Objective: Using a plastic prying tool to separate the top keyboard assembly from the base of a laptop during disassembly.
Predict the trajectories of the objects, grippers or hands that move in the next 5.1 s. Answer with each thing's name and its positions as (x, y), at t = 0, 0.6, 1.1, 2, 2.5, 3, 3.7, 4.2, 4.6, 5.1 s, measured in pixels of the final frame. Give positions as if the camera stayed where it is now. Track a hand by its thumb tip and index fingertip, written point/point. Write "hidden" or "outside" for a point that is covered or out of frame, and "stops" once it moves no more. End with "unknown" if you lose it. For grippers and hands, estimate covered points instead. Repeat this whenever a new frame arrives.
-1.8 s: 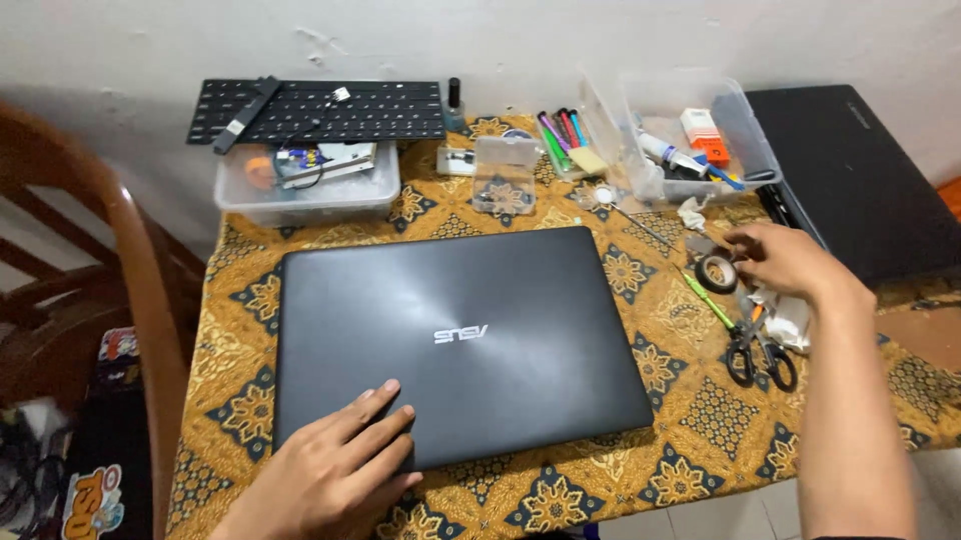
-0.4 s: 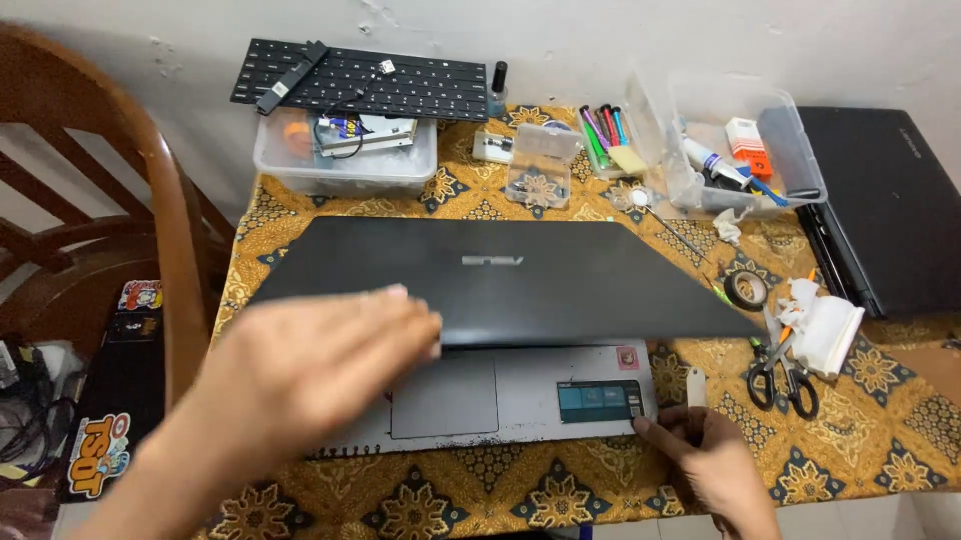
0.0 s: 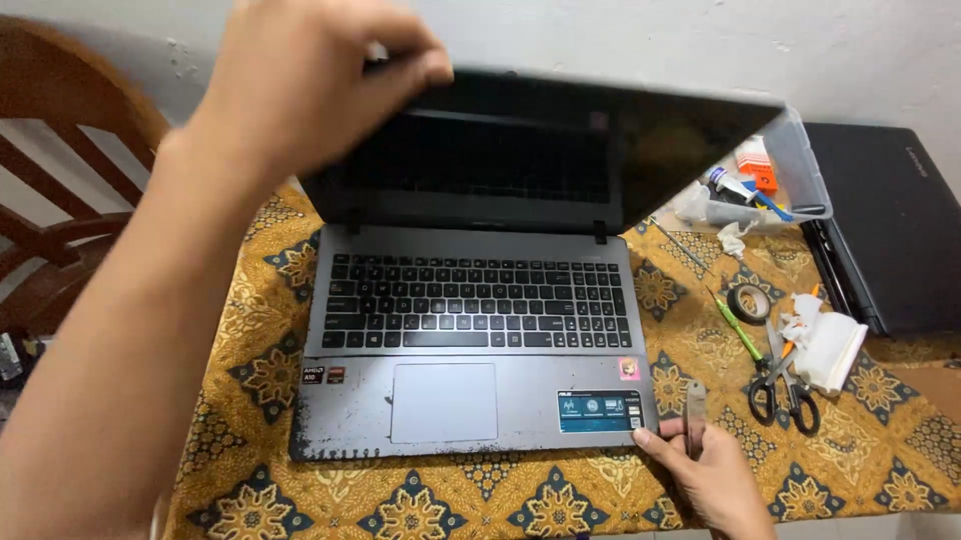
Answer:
gray ASUS laptop: (473, 270) (475, 266) (472, 247) stops
orange-tipped prying tool: (695, 415) (695, 406) (690, 214) (670, 234) (677, 255) (680, 282) (688, 319) (696, 354) (705, 377) (707, 402)
right hand: (640, 431)/(653, 436) (654, 423)/(662, 426) (685, 207)/(659, 213) (647, 232)/(643, 232) (643, 262)/(644, 246) (649, 287)/(645, 275) (656, 332)/(650, 322) (665, 369)/(657, 358) (673, 391)/(666, 381) (673, 412)/(668, 402)

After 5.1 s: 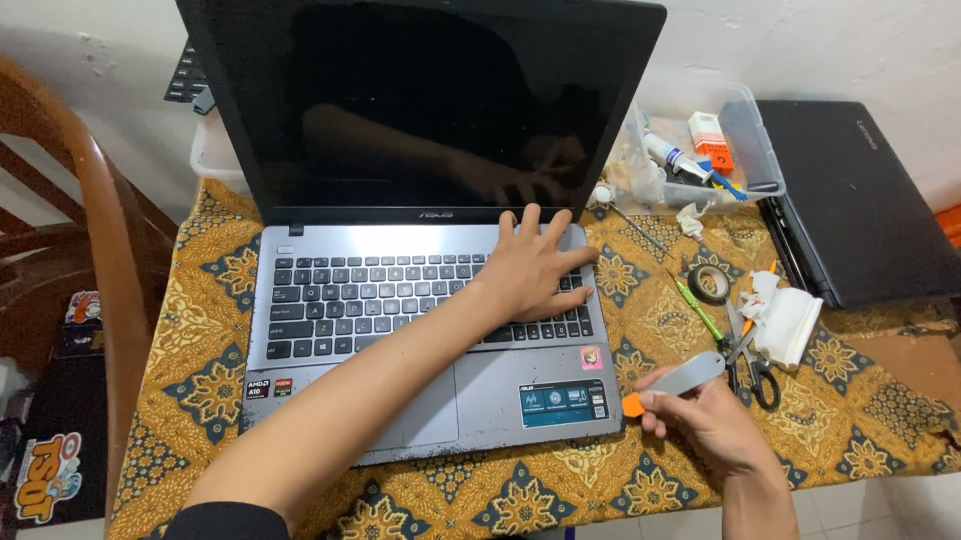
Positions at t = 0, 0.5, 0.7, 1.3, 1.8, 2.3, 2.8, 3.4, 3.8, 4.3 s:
orange-tipped prying tool: (673, 384) (671, 376) (675, 386) (665, 354) (675, 346) (657, 361) (644, 355) (655, 407) (657, 413) (658, 415)
left hand: (594, 291)/(594, 251) (594, 291)/(594, 250) (594, 291)/(595, 250) (611, 359)/(602, 325) (598, 383)/(609, 325) (595, 361)/(612, 316) (590, 338)/(606, 316) (596, 346)/(606, 319) stops
right hand: (641, 397)/(636, 387) (643, 394)/(633, 387) (643, 404)/(636, 396) (629, 371)/(626, 353) (675, 356)/(659, 333) (657, 367)/(650, 349) (631, 359)/(622, 342) (642, 414)/(625, 394) (640, 422)/(624, 406) (641, 423)/(625, 409)

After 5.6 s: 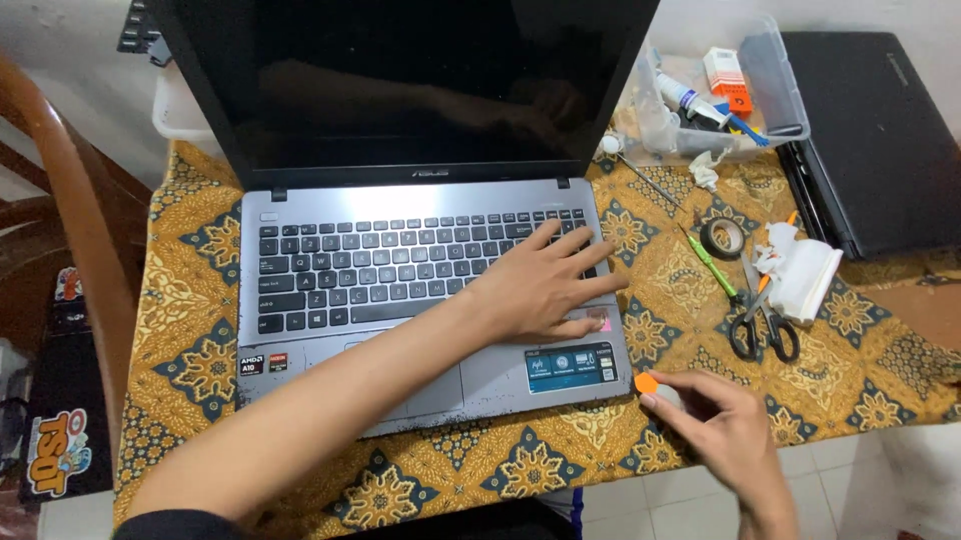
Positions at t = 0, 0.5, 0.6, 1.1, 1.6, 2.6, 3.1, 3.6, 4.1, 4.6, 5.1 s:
orange-tipped prying tool: (665, 396) (661, 423) (658, 428) (639, 434) (641, 434) (628, 436) (634, 433) (620, 436) (592, 440) (585, 442) (563, 446)
left hand: (607, 331)/(627, 281) (432, 393)/(456, 307) (431, 413)/(453, 318) (523, 450)/(569, 359) (596, 418)/(634, 355) (632, 373)/(615, 360) (633, 371)/(609, 359) (645, 371)/(614, 359) (648, 371)/(609, 358) (637, 370)/(612, 357) (355, 388)/(370, 308)
right hand: (647, 407)/(649, 380) (638, 415)/(652, 386) (633, 418)/(649, 390) (619, 419)/(641, 402) (622, 414)/(638, 407) (612, 423)/(630, 404) (619, 420)/(637, 402) (601, 426)/(623, 408) (575, 432)/(599, 414) (570, 435)/(593, 416) (549, 440)/(565, 423)

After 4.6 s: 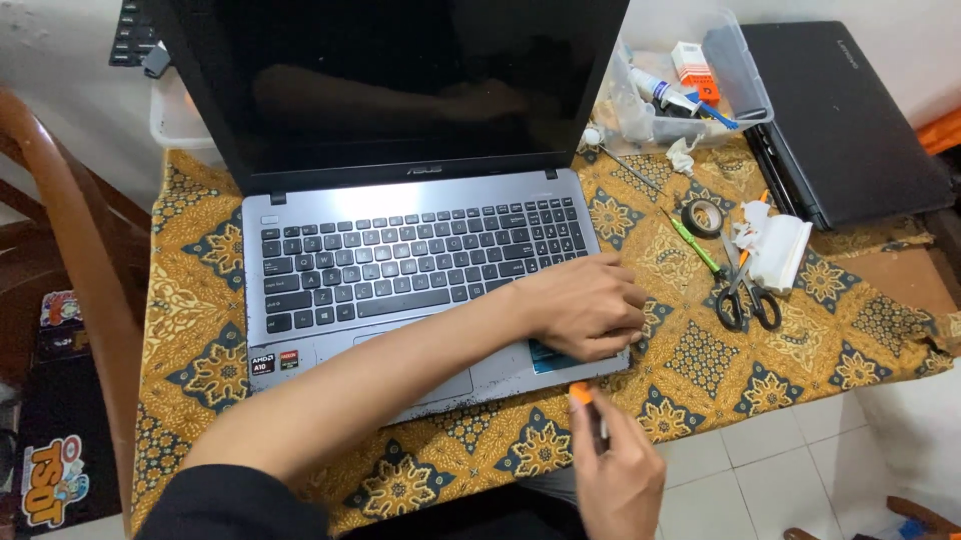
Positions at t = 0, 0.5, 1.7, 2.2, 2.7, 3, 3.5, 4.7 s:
gray ASUS laptop: (423, 201) (423, 201) (423, 201) (421, 202) (426, 205) (430, 196) (427, 187) (380, 265)
orange-tipped prying tool: (590, 415) (570, 421) (630, 409) (674, 322) (676, 320) (679, 312) (681, 261) (654, 211)
left hand: (635, 340)/(610, 332) (371, 373)/(379, 296) (418, 413)/(393, 395) (205, 131)/(209, 113) (182, 100)/(217, 121) (182, 100)/(210, 112) (172, 105)/(200, 112) (84, 430)/(54, 436)
right hand: (575, 409)/(596, 391) (556, 416)/(569, 400) (620, 405)/(633, 379) (636, 314)/(653, 361) (645, 302)/(670, 345) (649, 296)/(673, 339) (652, 247)/(666, 289) (627, 209)/(647, 241)

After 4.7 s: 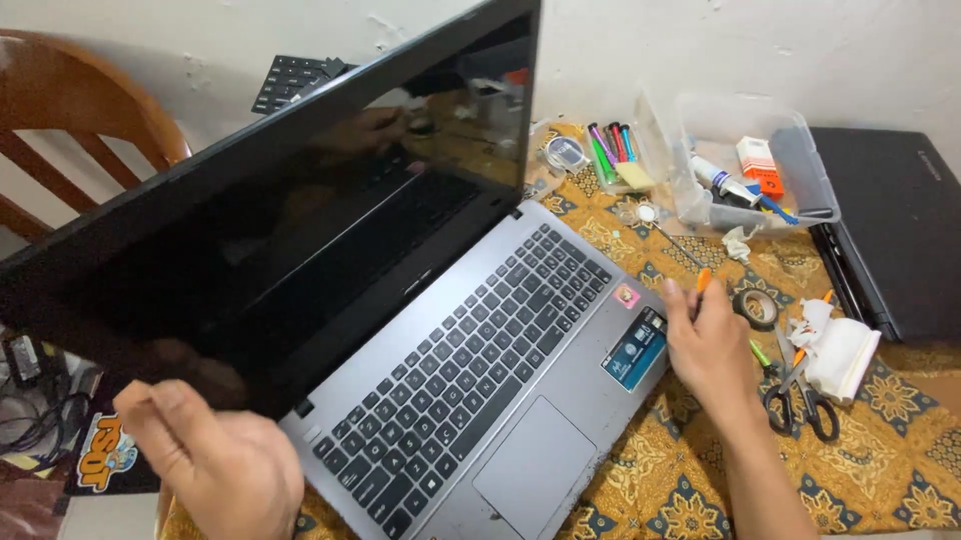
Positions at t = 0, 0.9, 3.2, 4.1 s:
gray ASUS laptop: (428, 300) (451, 292) (431, 285) (431, 285)
orange-tipped prying tool: (698, 293) (686, 234) (709, 268) (691, 267)
left hand: (164, 395)/(138, 398) (272, 409)/(274, 394) (527, 463)/(524, 440) (669, 234)/(657, 232)
right hand: (671, 286)/(689, 321) (662, 227)/(682, 254) (696, 269)/(704, 277) (687, 271)/(688, 260)

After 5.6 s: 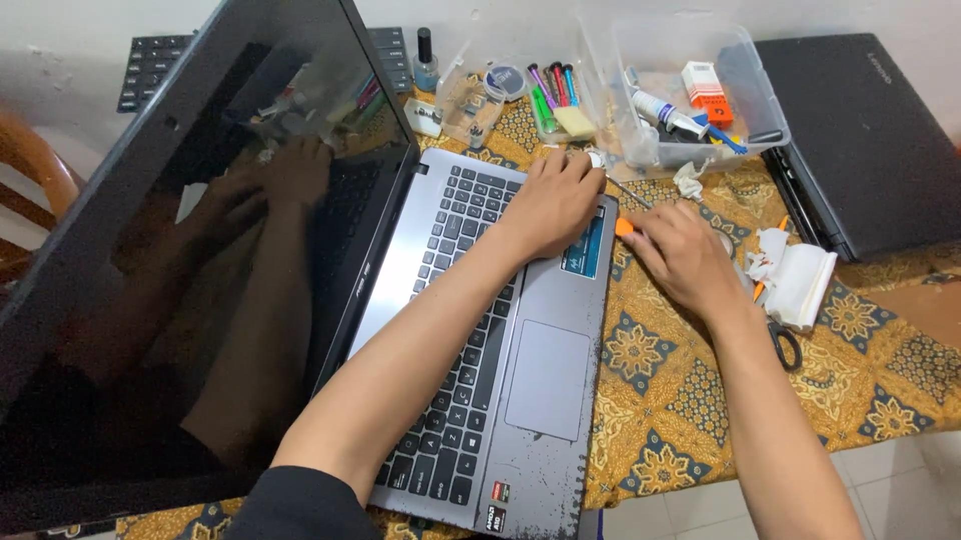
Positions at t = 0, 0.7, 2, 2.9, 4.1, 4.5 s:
orange-tipped prying tool: (632, 231) (630, 272) (627, 293) (621, 340) (630, 280) (634, 235)
right hand: (626, 234)/(625, 223) (621, 274)/(620, 260) (617, 295)/(614, 280) (609, 351)/(606, 330) (617, 287)/(613, 269) (623, 239)/(618, 222)

